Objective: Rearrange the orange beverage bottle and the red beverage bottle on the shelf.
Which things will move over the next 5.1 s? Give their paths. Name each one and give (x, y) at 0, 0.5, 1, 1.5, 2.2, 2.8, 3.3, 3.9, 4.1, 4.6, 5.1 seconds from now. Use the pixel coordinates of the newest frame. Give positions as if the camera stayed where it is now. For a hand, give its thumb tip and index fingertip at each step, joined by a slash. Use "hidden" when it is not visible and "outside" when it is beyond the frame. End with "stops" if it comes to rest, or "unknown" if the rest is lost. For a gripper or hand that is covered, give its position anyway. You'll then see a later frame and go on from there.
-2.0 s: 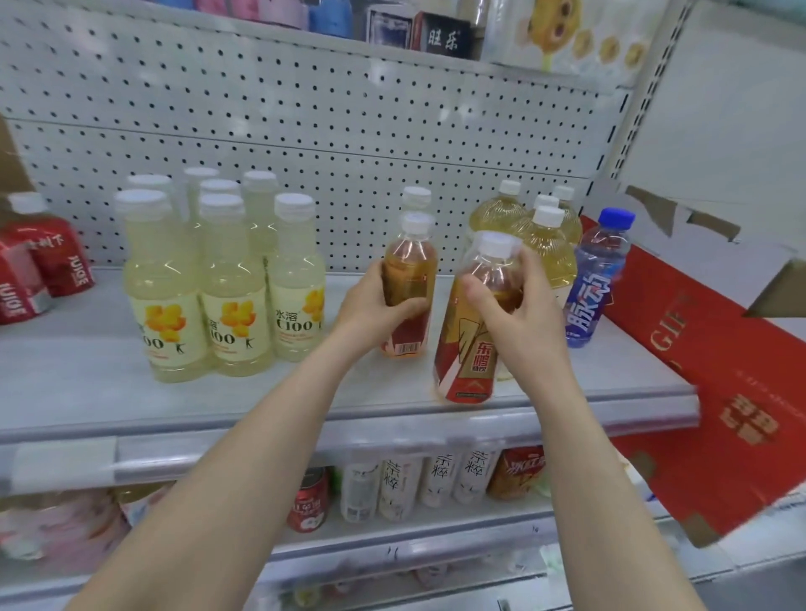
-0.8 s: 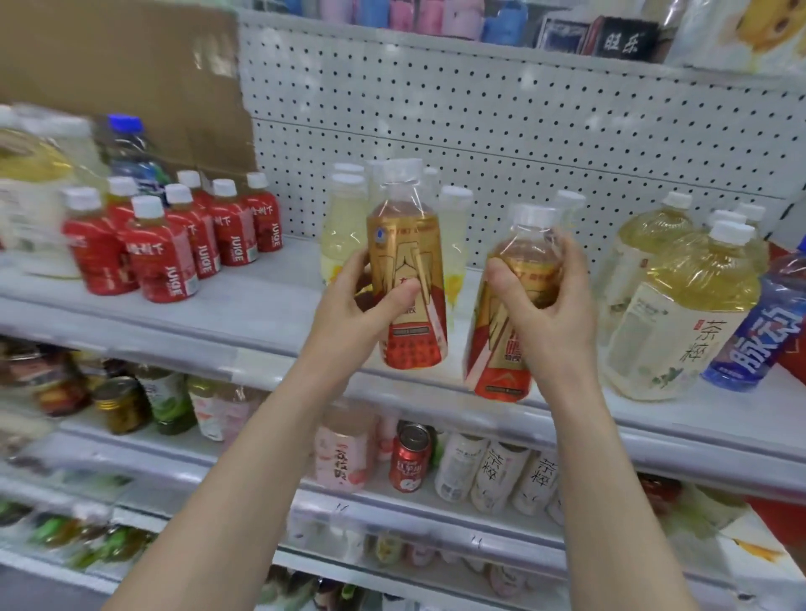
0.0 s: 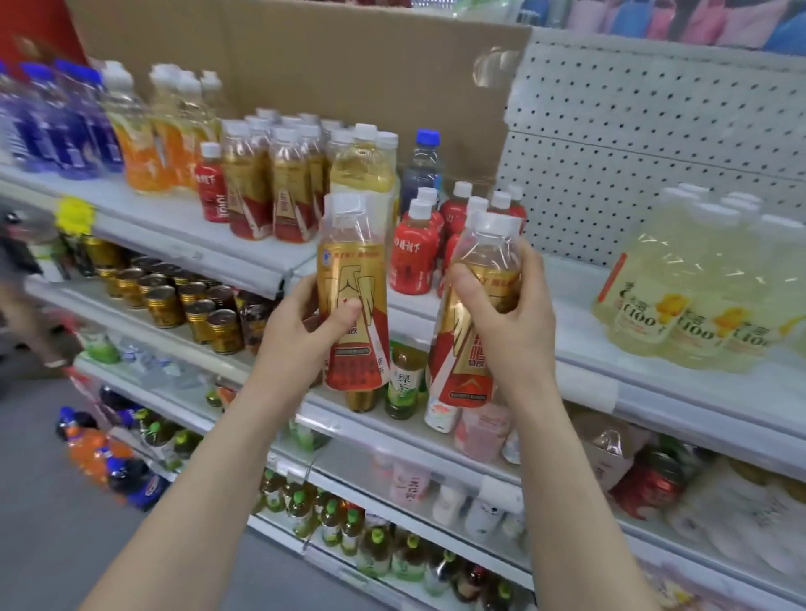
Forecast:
gold and red energy drink bottle: (353, 296) (207, 227) (179, 185) (170, 179) (227, 180) (274, 185) stops
gold and red energy drink bottle: (475, 312) (299, 222) (267, 192) (270, 189) (280, 192) (288, 194) (299, 188) (292, 180) stops
small red juice bottle: (212, 184) (212, 184) (212, 184) (212, 184) (212, 184) (212, 184) (212, 184) (212, 184) (206, 202) (163, 179) (162, 175)
left hand: (356, 303)/(349, 277) (197, 224)/(193, 208) (158, 181)/(164, 167) (139, 172)/(152, 158) (199, 178)/(205, 145) (244, 178)/(213, 115) (240, 180)/(209, 113) (138, 179)/(133, 151) (121, 167)/(111, 137) (130, 160)/(114, 129) (148, 156)/(137, 131)
right hand: (458, 269)/(498, 235) (275, 188)/(316, 160) (242, 160)/(287, 134) (250, 160)/(292, 138) (177, 129)/(229, 117) (276, 167)/(303, 130) (290, 163)/(321, 125) (185, 135)/(179, 100) (205, 159)/(215, 141) (149, 142)/(175, 147) (149, 145)/(168, 149)

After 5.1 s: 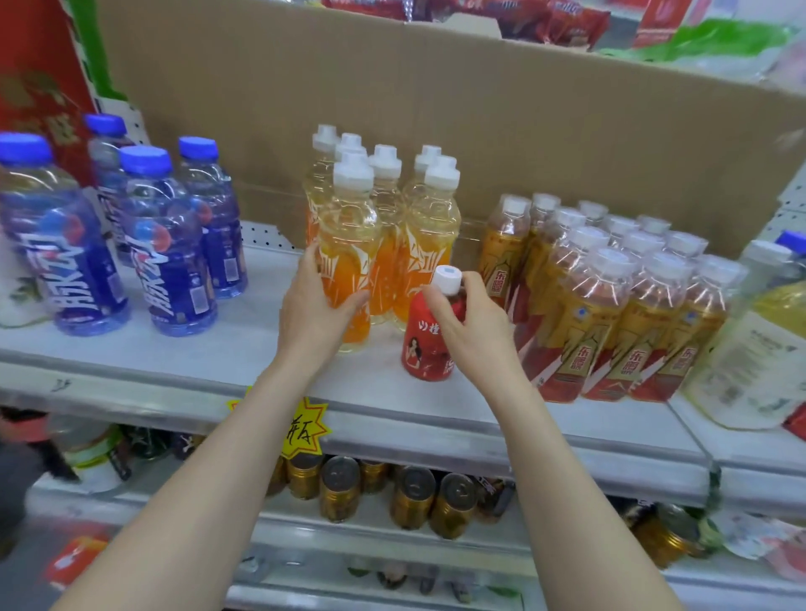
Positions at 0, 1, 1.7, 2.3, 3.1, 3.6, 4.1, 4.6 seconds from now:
small red juice bottle: (432, 328) (281, 320) (225, 308) (228, 288) (490, 489) outside outside outside
orange sports drink bottle: (346, 252) (350, 235) (350, 235) (350, 235) (350, 235) (350, 235) hidden hidden
blue Mizone drink bottle: (166, 243) (166, 231) (187, 245) (187, 245) (187, 245) hidden hidden hidden
blue Mizone drink bottle: (60, 237) (60, 237) (94, 224) (101, 227) (101, 227) hidden hidden hidden
large yellow tea bottle: (13, 283) (13, 283) (13, 283) outside (256, 386) (760, 510) outside outside
left hand: (371, 290)/(326, 246) (197, 276)/(114, 224) (107, 280)/(49, 220) (23, 254)/outside (243, 424)/(248, 370) (793, 576)/(680, 462) outside outside
right hand: (424, 287)/(440, 285) (258, 306)/(294, 273) (197, 300)/(235, 262) (191, 283)/(254, 242) (449, 477)/(525, 410) outside outside outside

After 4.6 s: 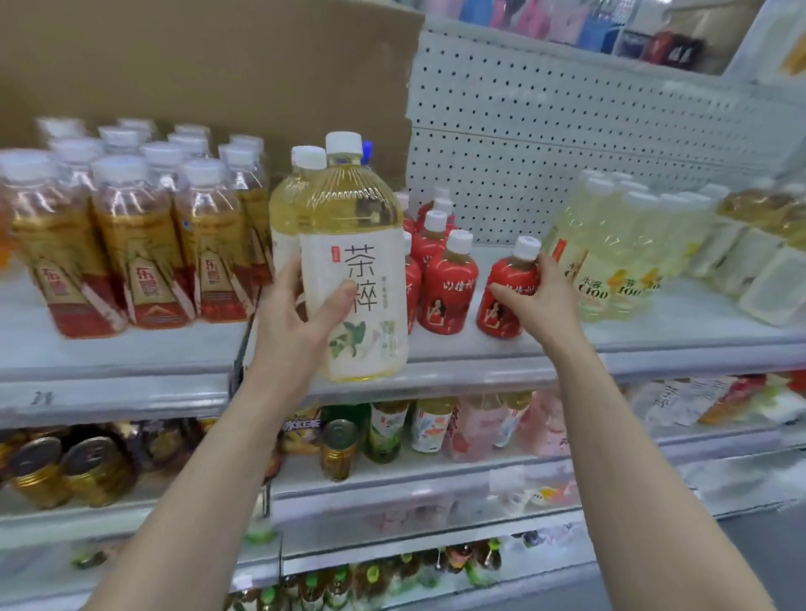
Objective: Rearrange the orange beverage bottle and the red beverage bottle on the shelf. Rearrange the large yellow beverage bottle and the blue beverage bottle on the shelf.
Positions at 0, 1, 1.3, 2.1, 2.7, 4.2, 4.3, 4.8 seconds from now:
small red juice bottle: (510, 290) (484, 267) stops
large yellow tea bottle: (354, 262) (397, 287) (416, 310) (588, 333) outside outside outside outside
large yellow tea bottle: (292, 214) (292, 214) (312, 246) (485, 279) outside outside stops
left hand: (355, 286)/(335, 254) (367, 281)/(340, 250) (325, 255)/(293, 217) (469, 281)/(435, 247) (778, 319)/(720, 287) outside outside outside
right hand: (490, 287)/(519, 258) (394, 257)/(411, 223) (413, 280)/(447, 238) (594, 305)/(620, 264) outside outside outside outside

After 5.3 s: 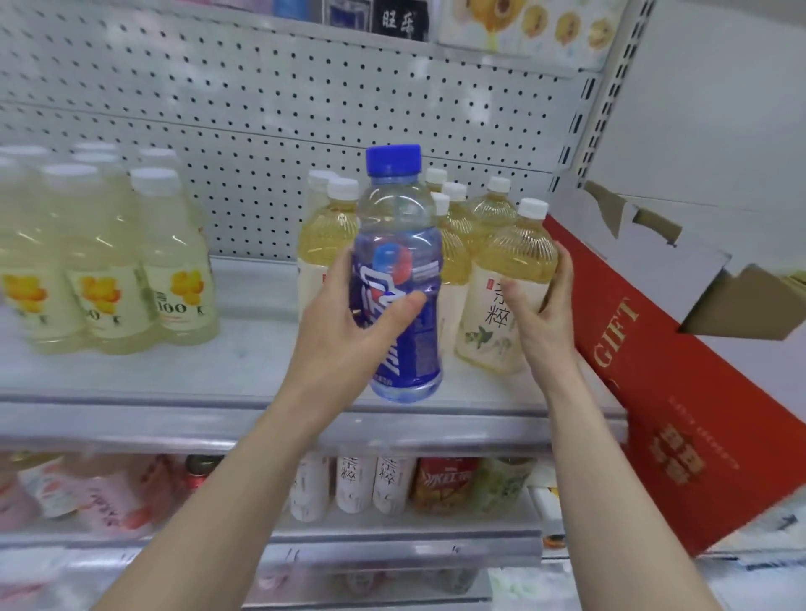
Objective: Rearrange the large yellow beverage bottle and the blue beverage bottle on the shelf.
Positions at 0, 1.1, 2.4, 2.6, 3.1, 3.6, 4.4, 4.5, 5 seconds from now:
large yellow tea bottle: (509, 290) (487, 276) hidden hidden hidden hidden hidden hidden hidden
large yellow tea bottle: (327, 246) (318, 256) (162, 253) (162, 253) hidden hidden hidden hidden hidden
blue Mizone bottle with peach label: (398, 277) (13, 249) outside outside outside outside outside outside hidden
left hand: (421, 298)/(395, 254) (169, 293)/(163, 248) outside outside outside outside outside outside outside
right hand: (503, 278)/(550, 239) (320, 271)/(364, 201) (77, 135)/(98, 101) outside outside outside outside outside outside

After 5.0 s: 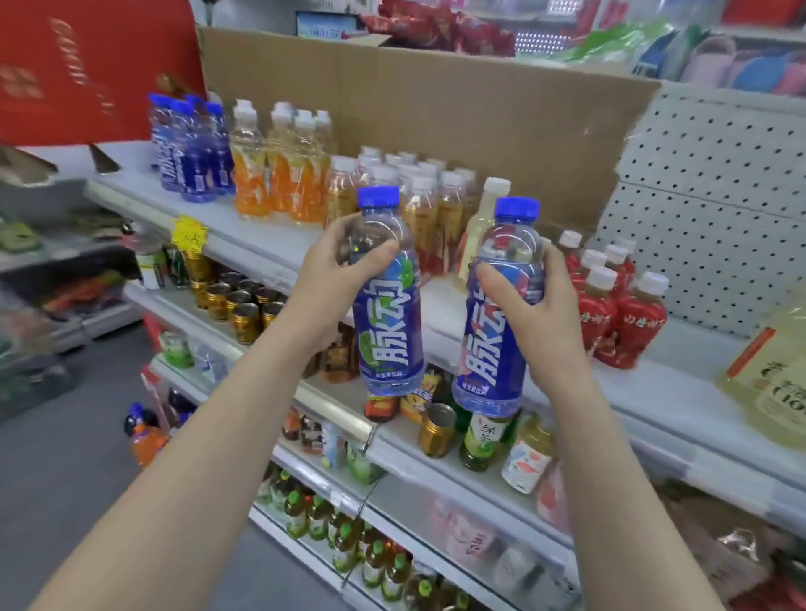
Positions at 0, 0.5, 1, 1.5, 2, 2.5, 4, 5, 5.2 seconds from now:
gold and red energy drink bottle: (421, 224) (421, 224) hidden hidden hidden hidden (404, 226) stops
blue Mizone bottle with peach label: (500, 309) (261, 243) (193, 165) (168, 144) (165, 151) (179, 147) hidden hidden hidden
blue Mizone bottle with lime label: (385, 294) (158, 250) (113, 172) (103, 128) (132, 137) (133, 137) hidden hidden hidden
pale C100 lemon drink bottle: (480, 229) (480, 229) (480, 229) (480, 229) (480, 229) (480, 229) (480, 229) (460, 243) (486, 265)
left hand: (390, 243)/(373, 221) (161, 207)/(157, 195) (110, 138)/(106, 130) (107, 107)/(99, 96) (142, 122)/(142, 105) (144, 127)/(142, 105) (355, 213)/(359, 159) (359, 203)/(368, 163) (376, 208)/(384, 170)
right hand: (481, 268)/(509, 248) (240, 213)/(274, 196) (173, 142)/(199, 125) (150, 128)/(184, 111) (154, 138)/(185, 119) (169, 135)/(192, 112) (400, 193)/(425, 175) (452, 208)/(480, 211) (481, 225)/(508, 230)

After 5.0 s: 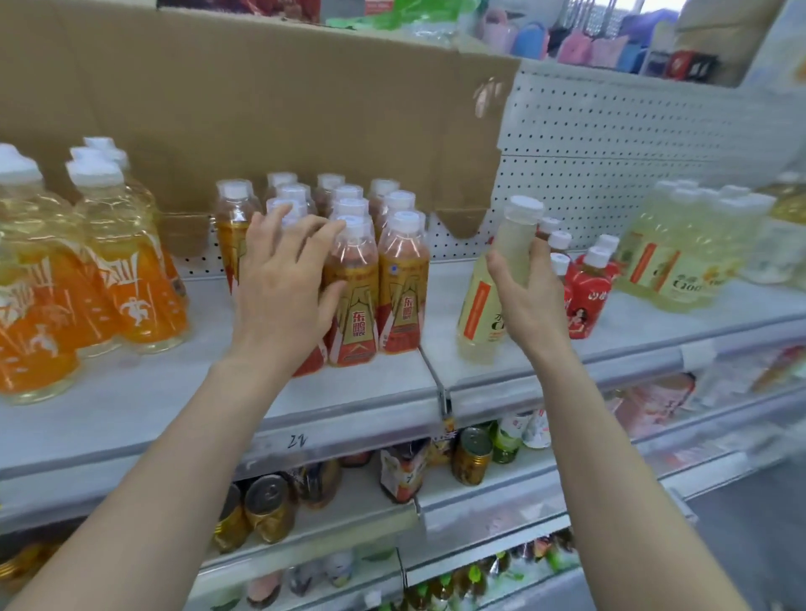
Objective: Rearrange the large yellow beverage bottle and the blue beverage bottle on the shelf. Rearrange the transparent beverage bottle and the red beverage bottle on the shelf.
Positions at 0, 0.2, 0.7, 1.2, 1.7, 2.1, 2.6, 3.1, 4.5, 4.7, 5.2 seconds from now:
large yellow tea bottle: hidden hidden (791, 236) (791, 236) (791, 236) (791, 236) (791, 236) (783, 229) (785, 232) (798, 236) outside
pale C100 lemon drink bottle: (499, 280) (584, 299) (801, 306) (754, 267) (732, 262) (724, 266) stops
left hand: (335, 281)/(327, 221) (398, 284)/(391, 228) (693, 289)/(689, 242) (719, 271)/(688, 221) (706, 274)/(683, 229) (745, 250)/(747, 211) outside (799, 218)/(784, 189) outside/(782, 202) outside/(792, 206) outside
right hand: (493, 248)/(507, 238) (588, 264)/(595, 257) (803, 276)/outside (764, 241)/(764, 233) (741, 243)/(738, 237) (798, 248)/(785, 232) outside outside outside outside outside

